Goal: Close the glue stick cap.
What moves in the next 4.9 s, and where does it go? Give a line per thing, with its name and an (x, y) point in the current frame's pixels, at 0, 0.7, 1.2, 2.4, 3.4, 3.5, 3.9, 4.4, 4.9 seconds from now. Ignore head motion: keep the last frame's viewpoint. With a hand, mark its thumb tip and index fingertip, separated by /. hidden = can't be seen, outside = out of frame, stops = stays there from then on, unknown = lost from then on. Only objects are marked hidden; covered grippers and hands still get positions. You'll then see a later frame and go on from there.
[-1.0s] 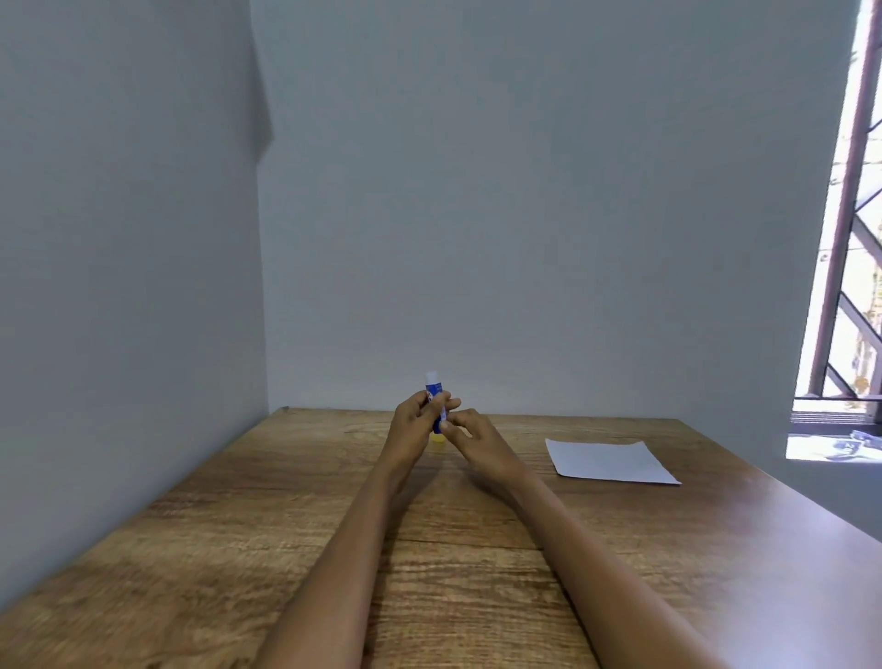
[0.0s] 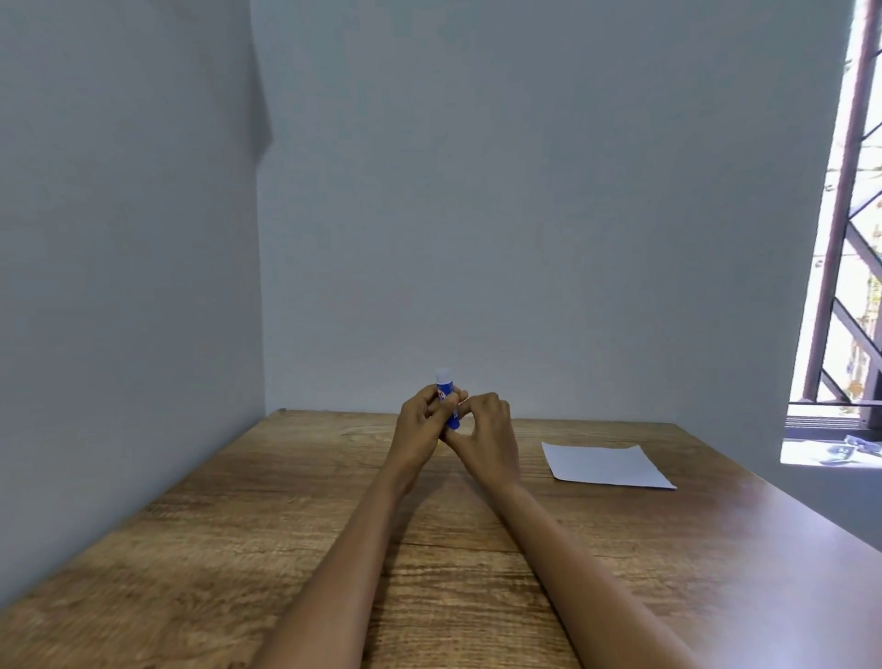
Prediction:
blue glue stick: (448, 399) (413, 418) (418, 418) (442, 438) (447, 430) (446, 429) (441, 425) (447, 419) (453, 424)
yellow glue stick cap: (434, 442) (434, 442) hidden (449, 405) (453, 402) (451, 400) (450, 403) (456, 395) (451, 395)
left hand: (456, 393)/(463, 391) (422, 416)/(420, 409) (428, 422)/(428, 408) (454, 430)/(454, 415) (455, 423)/(455, 414) (454, 422)/(453, 417) (456, 421)/(451, 412) (465, 415)/(452, 398) (453, 413)/(461, 407)
right hand: (436, 420)/(451, 414) (430, 430)/(460, 412) (443, 417)/(454, 416) (446, 405)/(457, 404) (455, 404)/(451, 388) (452, 403)/(450, 388) (443, 403)/(454, 396) (451, 400)/(456, 383) (452, 427)/(448, 413)

